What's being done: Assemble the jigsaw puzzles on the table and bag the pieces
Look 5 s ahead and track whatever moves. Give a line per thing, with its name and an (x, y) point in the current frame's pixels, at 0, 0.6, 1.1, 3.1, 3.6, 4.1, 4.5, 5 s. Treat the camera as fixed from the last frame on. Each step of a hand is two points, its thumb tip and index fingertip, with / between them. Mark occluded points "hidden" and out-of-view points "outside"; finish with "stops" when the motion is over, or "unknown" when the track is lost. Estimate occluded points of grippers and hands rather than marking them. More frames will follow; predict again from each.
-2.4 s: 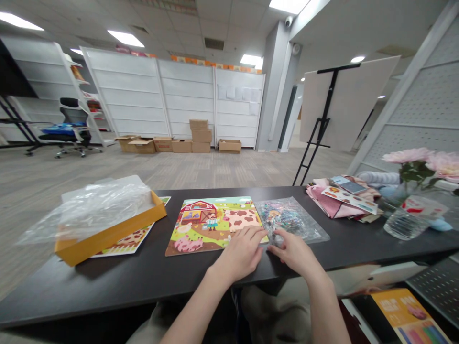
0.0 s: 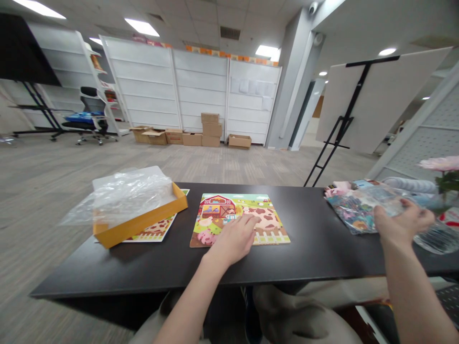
clear plastic bag: (125, 196) (125, 196) (126, 194) (259, 198) (234, 201) (232, 199) (227, 197) (227, 197)
pink pig puzzle section: (206, 238) (206, 238) (206, 238) (206, 238) (206, 238) (206, 238) (206, 238) (225, 253)
left hand: (253, 232)/(260, 223) (105, 203)/(85, 196) (94, 217)/(85, 210) (233, 245)/(226, 231) (225, 225)/(221, 206) (216, 209)/(219, 207) (228, 233)/(230, 214) (229, 262)/(234, 241)
right hand: (375, 205)/(403, 199) (285, 203)/(286, 198) (278, 202)/(277, 198) (262, 199)/(257, 197) (232, 220)/(225, 217) (242, 225)/(235, 219) (249, 225)/(246, 225) (239, 235)/(236, 233)

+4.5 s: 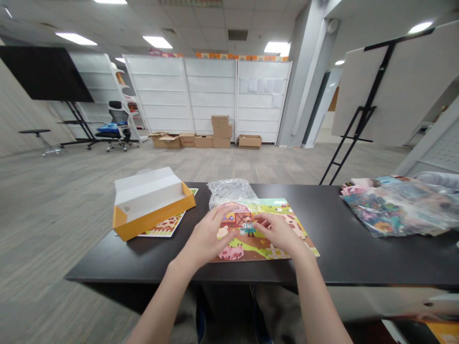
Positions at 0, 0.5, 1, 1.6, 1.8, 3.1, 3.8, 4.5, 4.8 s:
pink pig puzzle section: (232, 253) (231, 250) (230, 248) (233, 249) (234, 249) (238, 216) stops
left hand: (233, 230)/(234, 212) (234, 260)/(239, 239) (230, 252)/(228, 245) (224, 253)/(227, 251) (224, 254)/(227, 254) (217, 224)/(224, 222) (224, 224)/(231, 222) (227, 217)/(224, 207) (226, 222)/(228, 211)
right hand: (255, 224)/(252, 224) (245, 233)/(241, 232) (244, 257)/(242, 248) (244, 259)/(239, 254) (244, 255)/(237, 252) (257, 212)/(259, 213) (246, 219)/(245, 223) (245, 212)/(247, 214) (247, 205)/(248, 207)

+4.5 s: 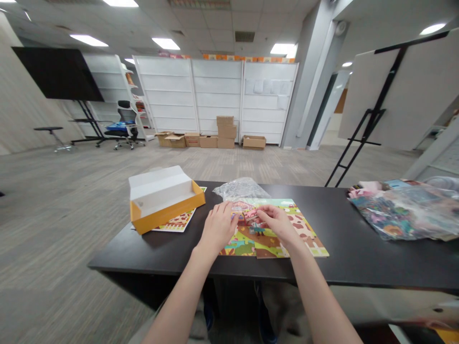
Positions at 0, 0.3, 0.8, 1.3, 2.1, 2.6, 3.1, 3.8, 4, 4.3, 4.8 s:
brown dirt path puzzle section: (268, 252) (268, 252) (268, 252) (268, 252) (273, 248) (274, 248) (268, 232) (244, 224) (244, 221) (243, 220) (240, 218)
left hand: (237, 215)/(234, 205) (236, 220)/(238, 209) (227, 214)/(226, 204) (229, 215)/(221, 215) (266, 242)/(266, 241) (261, 245)/(263, 251) (265, 235)/(265, 235) (231, 216)/(236, 205) (233, 219)/(238, 209) (236, 224)/(242, 215) (229, 222)/(233, 209)
right hand: (256, 211)/(257, 212) (257, 203)/(257, 206) (252, 215)/(248, 210) (268, 225)/(267, 227) (287, 258)/(285, 243) (288, 260)/(286, 244) (270, 232)/(266, 233) (245, 219)/(241, 216) (245, 226)/(240, 220) (243, 215)/(244, 216) (247, 220)/(240, 215)

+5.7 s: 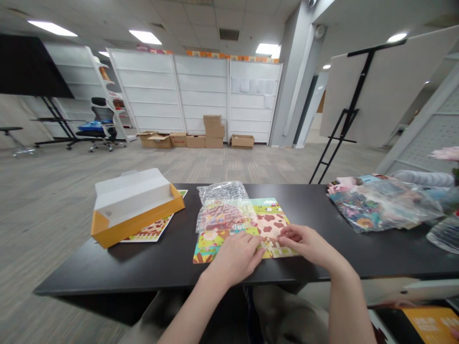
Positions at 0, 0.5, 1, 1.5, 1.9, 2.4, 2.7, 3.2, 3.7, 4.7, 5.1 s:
white fence puzzle section: (280, 250) (282, 249) (281, 248) (283, 247) (284, 248) (285, 247) (286, 246) (286, 246) (284, 246) (288, 241) (285, 240)
left hand: (263, 251)/(262, 246) (263, 260)/(266, 245) (266, 262)/(270, 247) (266, 256)/(269, 249) (266, 260)/(270, 250) (268, 261)/(270, 249) (268, 261)/(271, 248) (266, 259)/(272, 248) (267, 260)/(273, 248) (264, 244)/(269, 234) (256, 233)/(263, 223)
right hand: (278, 240)/(280, 240) (292, 252)/(297, 239) (294, 251)/(300, 242) (295, 240)/(300, 239) (294, 235)/(296, 232) (291, 232)/(297, 233) (292, 229)/(299, 232) (293, 229)/(298, 231) (284, 241)/(288, 233) (295, 236)/(301, 232) (292, 234)/(297, 229)

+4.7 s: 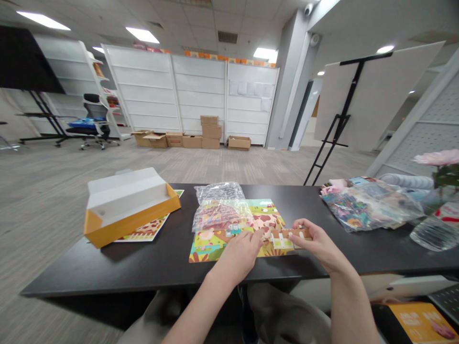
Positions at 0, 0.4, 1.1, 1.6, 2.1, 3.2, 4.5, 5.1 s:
white fence puzzle section: (283, 239) (279, 238) (264, 231) (243, 230) (241, 230) (241, 233) hidden hidden
cow-spotted puzzle section: (269, 226) (269, 226) hidden hidden hidden hidden (263, 228) (257, 229)
left hand: (260, 243)/(264, 234) (252, 232)/(259, 223) (254, 231)/(258, 224) (241, 229)/(237, 219) (236, 228)/(234, 217) (212, 230)/(215, 226) (240, 235)/(244, 230) (257, 237)/(251, 223)
right hand: (289, 235)/(296, 231) (286, 233)/(291, 228) (266, 230)/(270, 223) (250, 226)/(254, 218) (248, 222)/(251, 221) (246, 227)/(253, 228) (269, 230)/(274, 229) (262, 227)/(265, 221)

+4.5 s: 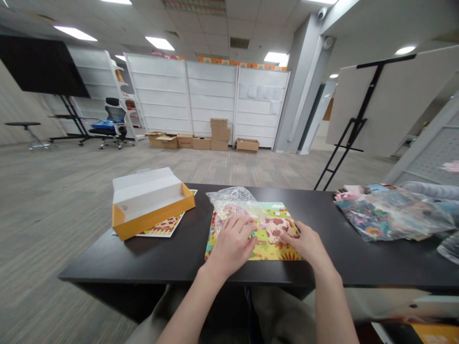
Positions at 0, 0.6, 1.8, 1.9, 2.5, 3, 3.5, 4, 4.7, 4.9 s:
cow-spotted puzzle section: (276, 231) (272, 231) (258, 226) (260, 225) (244, 227) hidden hidden hidden hidden hidden
cow and grass puzzle section: hidden hidden hidden hidden (283, 224) (282, 225) (280, 225) (284, 221) (268, 230) (264, 231)
left hand: (254, 237)/(259, 231) (272, 239)/(266, 225) (257, 228)/(253, 218) (248, 225)/(247, 217) (234, 223)/(238, 211) (237, 230)/(236, 209) (241, 237)/(244, 217) (240, 237)/(242, 219) (250, 237)/(252, 222) (250, 241)/(255, 226)
right hand: (282, 233)/(287, 233) (278, 230)/(279, 224) (265, 225)/(267, 219) (269, 222)/(272, 221) (248, 222)/(250, 223) (265, 218)/(261, 221) (285, 222)/(291, 219) (293, 213)/(296, 214) (281, 218)/(282, 220) (277, 226)/(282, 227)

